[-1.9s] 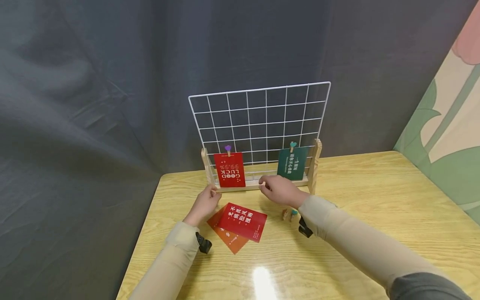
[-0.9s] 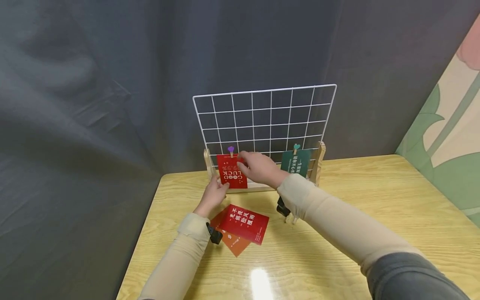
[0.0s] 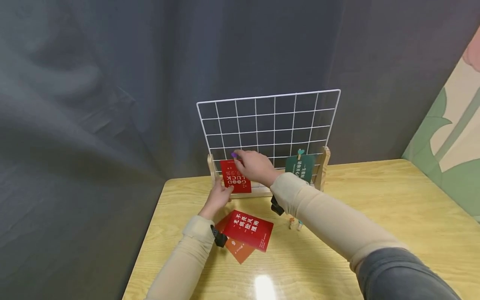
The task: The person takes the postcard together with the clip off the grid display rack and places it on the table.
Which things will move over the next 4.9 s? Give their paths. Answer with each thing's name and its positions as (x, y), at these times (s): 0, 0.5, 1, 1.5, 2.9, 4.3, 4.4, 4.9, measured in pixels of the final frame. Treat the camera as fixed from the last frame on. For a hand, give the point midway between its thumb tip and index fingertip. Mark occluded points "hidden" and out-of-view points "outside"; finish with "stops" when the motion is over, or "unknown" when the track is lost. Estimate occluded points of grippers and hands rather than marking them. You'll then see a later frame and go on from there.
red GOOD LUCK postcard: (235, 177) (237, 178) (237, 178) (237, 178) (236, 179) (237, 187) (237, 189) (237, 197)
wooden clip with purple heart: (234, 156) (234, 156) (233, 155) (234, 155) (238, 153) (259, 171) (260, 174) (266, 182)
left hand: (233, 181) (235, 181) (233, 183) (233, 182) (232, 184) (233, 195) (233, 196) (231, 203)
right hand: (240, 158) (240, 155) (239, 155) (238, 154) (243, 154) (265, 174) (266, 176) (272, 183)

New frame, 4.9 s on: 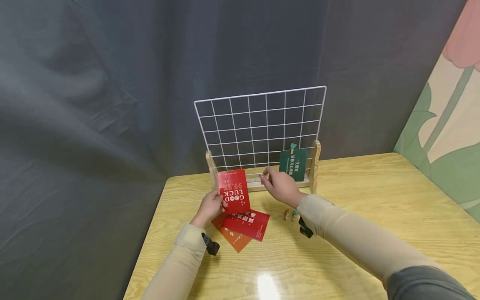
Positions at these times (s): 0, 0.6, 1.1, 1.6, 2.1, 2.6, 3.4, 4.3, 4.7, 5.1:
red GOOD LUCK postcard: (234, 192) (235, 202) (236, 212) (237, 220) (242, 224) (245, 224) (247, 226) (245, 224) (247, 229) (249, 230)
wooden clip with purple heart: (261, 177) (268, 181) (273, 188) (276, 196) (281, 202) (283, 206) (284, 208) (285, 213) (277, 215) (277, 215)
left hand: (228, 198) (228, 203) (229, 209) (230, 214) (231, 218) (232, 220) (235, 223) (234, 221) stops
right hand: (267, 177) (274, 182) (280, 190) (284, 197) (288, 203) (290, 208) (291, 210) stops

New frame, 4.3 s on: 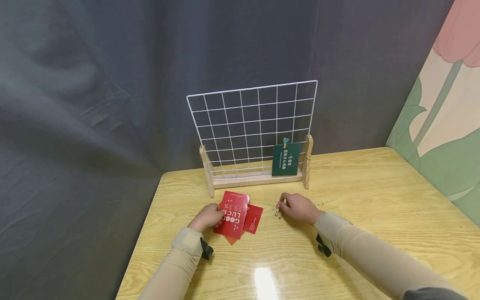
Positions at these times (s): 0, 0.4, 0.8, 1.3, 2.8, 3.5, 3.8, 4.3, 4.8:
red GOOD LUCK postcard: (232, 215) (233, 220) (235, 221) (246, 211) stops
left hand: (228, 215) (228, 215) (231, 213) (235, 207) (261, 183) (265, 180) (267, 179) (274, 174) (278, 172)
right hand: (285, 205) (286, 206) (287, 204) (288, 196) (292, 154) (291, 153) (292, 151) (293, 148) (294, 145)

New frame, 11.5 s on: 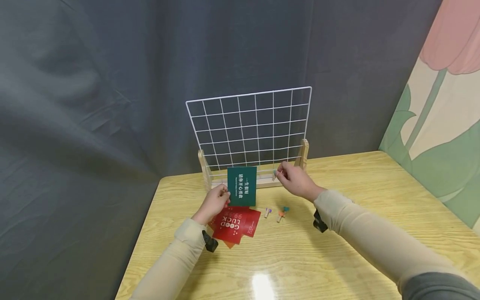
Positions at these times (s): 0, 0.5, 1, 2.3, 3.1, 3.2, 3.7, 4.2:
dark green postcard: (242, 187) (240, 193) (240, 200) (241, 210) (239, 216) (239, 217) stops
wooden clip with green heart: (275, 175) (274, 180) (272, 187) (269, 203) (268, 207) stops
left hand: (235, 194) (232, 200) (232, 205) (233, 214) (231, 220) (231, 221) (230, 223) (231, 225)
right hand: (282, 174) (281, 181) (279, 186) (276, 200) (277, 206) (277, 207) stops

